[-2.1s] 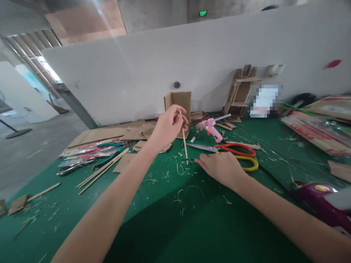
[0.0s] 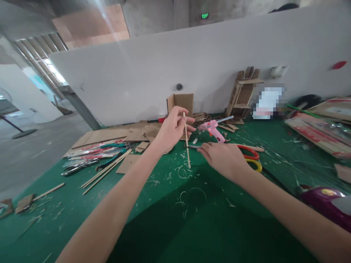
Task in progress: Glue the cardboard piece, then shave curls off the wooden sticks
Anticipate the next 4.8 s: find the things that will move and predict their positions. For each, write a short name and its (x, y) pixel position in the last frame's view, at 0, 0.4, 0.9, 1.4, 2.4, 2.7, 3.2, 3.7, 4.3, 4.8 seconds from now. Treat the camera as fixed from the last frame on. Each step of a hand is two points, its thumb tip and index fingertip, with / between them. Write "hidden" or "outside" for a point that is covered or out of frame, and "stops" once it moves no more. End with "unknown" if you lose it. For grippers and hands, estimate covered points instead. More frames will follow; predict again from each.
small dark craft knife: (195, 148) (192, 162) (194, 147) (193, 146) (193, 152) (194, 158) (194, 151) (193, 151) (196, 165) (193, 158)
right hand: (201, 151)/(206, 153) (199, 158)/(206, 161) (199, 150)/(207, 152) (199, 151)/(206, 154) (198, 155)/(206, 157) (200, 158)/(208, 161) (200, 154)/(208, 158) (200, 155)/(208, 158) (199, 162)/(209, 165) (198, 158)/(207, 162)

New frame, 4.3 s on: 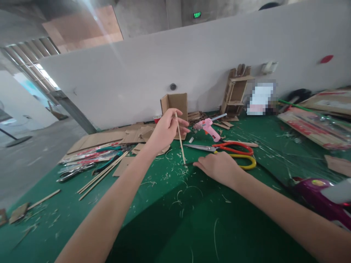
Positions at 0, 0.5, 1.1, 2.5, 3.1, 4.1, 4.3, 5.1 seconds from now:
small dark craft knife: (191, 164) (188, 157) (188, 152) (189, 147) (189, 165) (188, 148) (187, 162) (190, 164)
left hand: (178, 118)/(183, 116) (179, 117)/(185, 116) (178, 117)/(184, 115) (183, 119)/(184, 119) (185, 119)/(184, 119) (186, 120)/(181, 121) (184, 119)/(180, 121) (183, 118)/(177, 121)
right hand: (194, 161)/(204, 164) (193, 156)/(202, 160) (193, 152)/(202, 155) (195, 151)/(204, 155) (193, 159)/(203, 163) (193, 151)/(201, 153) (191, 159)/(201, 162) (193, 160)/(203, 163)

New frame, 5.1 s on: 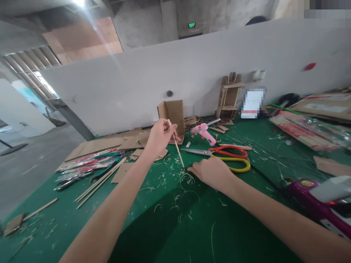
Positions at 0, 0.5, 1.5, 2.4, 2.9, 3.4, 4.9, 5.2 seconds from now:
small dark craft knife: (187, 169) (189, 169) (185, 152) (185, 156) (185, 161) (186, 166) (185, 167) (186, 169)
left hand: (178, 125)/(173, 128) (178, 125)/(175, 128) (178, 126)/(179, 127) (176, 124)/(179, 127) (175, 122)/(178, 125) (174, 122)/(179, 126) (177, 125)/(181, 129) (176, 126)/(180, 125)
right hand: (190, 165)/(200, 168) (193, 166)/(203, 168) (190, 157)/(198, 160) (189, 155)/(197, 159) (190, 161)/(198, 166) (190, 163)/(199, 168) (189, 165)/(200, 168) (190, 166)/(200, 169)

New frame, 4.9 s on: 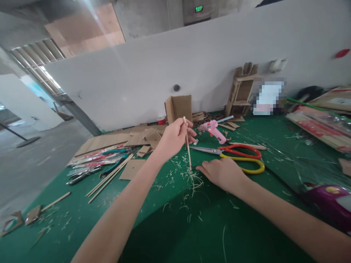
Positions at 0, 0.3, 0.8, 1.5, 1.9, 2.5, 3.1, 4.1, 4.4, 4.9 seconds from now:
small dark craft knife: (195, 167) (196, 169) (197, 156) (195, 169) (196, 164) (195, 157) (195, 167) stops
right hand: (200, 165)/(210, 168) (200, 166)/(210, 169) (206, 156)/(207, 157) (200, 165)/(208, 165) (201, 162)/(209, 163) (200, 160)/(208, 160) (200, 164)/(208, 165) stops

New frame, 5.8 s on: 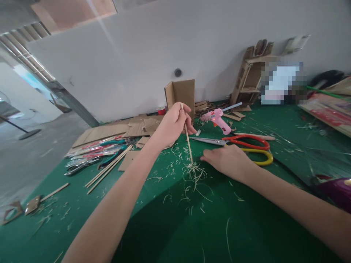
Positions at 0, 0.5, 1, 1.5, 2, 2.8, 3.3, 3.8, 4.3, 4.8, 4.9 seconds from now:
left hand: (185, 111)/(191, 114) (184, 111)/(191, 113) (187, 107)/(193, 114) (188, 107)/(191, 117) (188, 107)/(191, 117) (190, 107)/(195, 116) (192, 108)/(197, 115) (192, 108)/(198, 114) (192, 108)/(198, 112) stops

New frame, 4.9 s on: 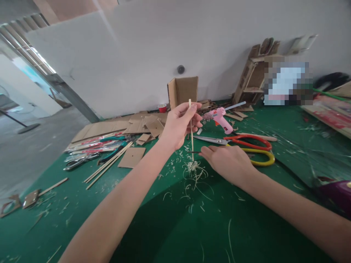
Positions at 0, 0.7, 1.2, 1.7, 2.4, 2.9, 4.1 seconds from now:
small dark craft knife: (197, 152) (199, 159) (198, 153) (199, 160) (201, 158) (199, 158) (198, 153)
left hand: (198, 105)/(203, 107) (200, 106)/(202, 108) (202, 107)/(200, 110) (204, 109)/(196, 114) (207, 108)/(198, 114) (203, 107)/(199, 113) (198, 106)/(200, 111)

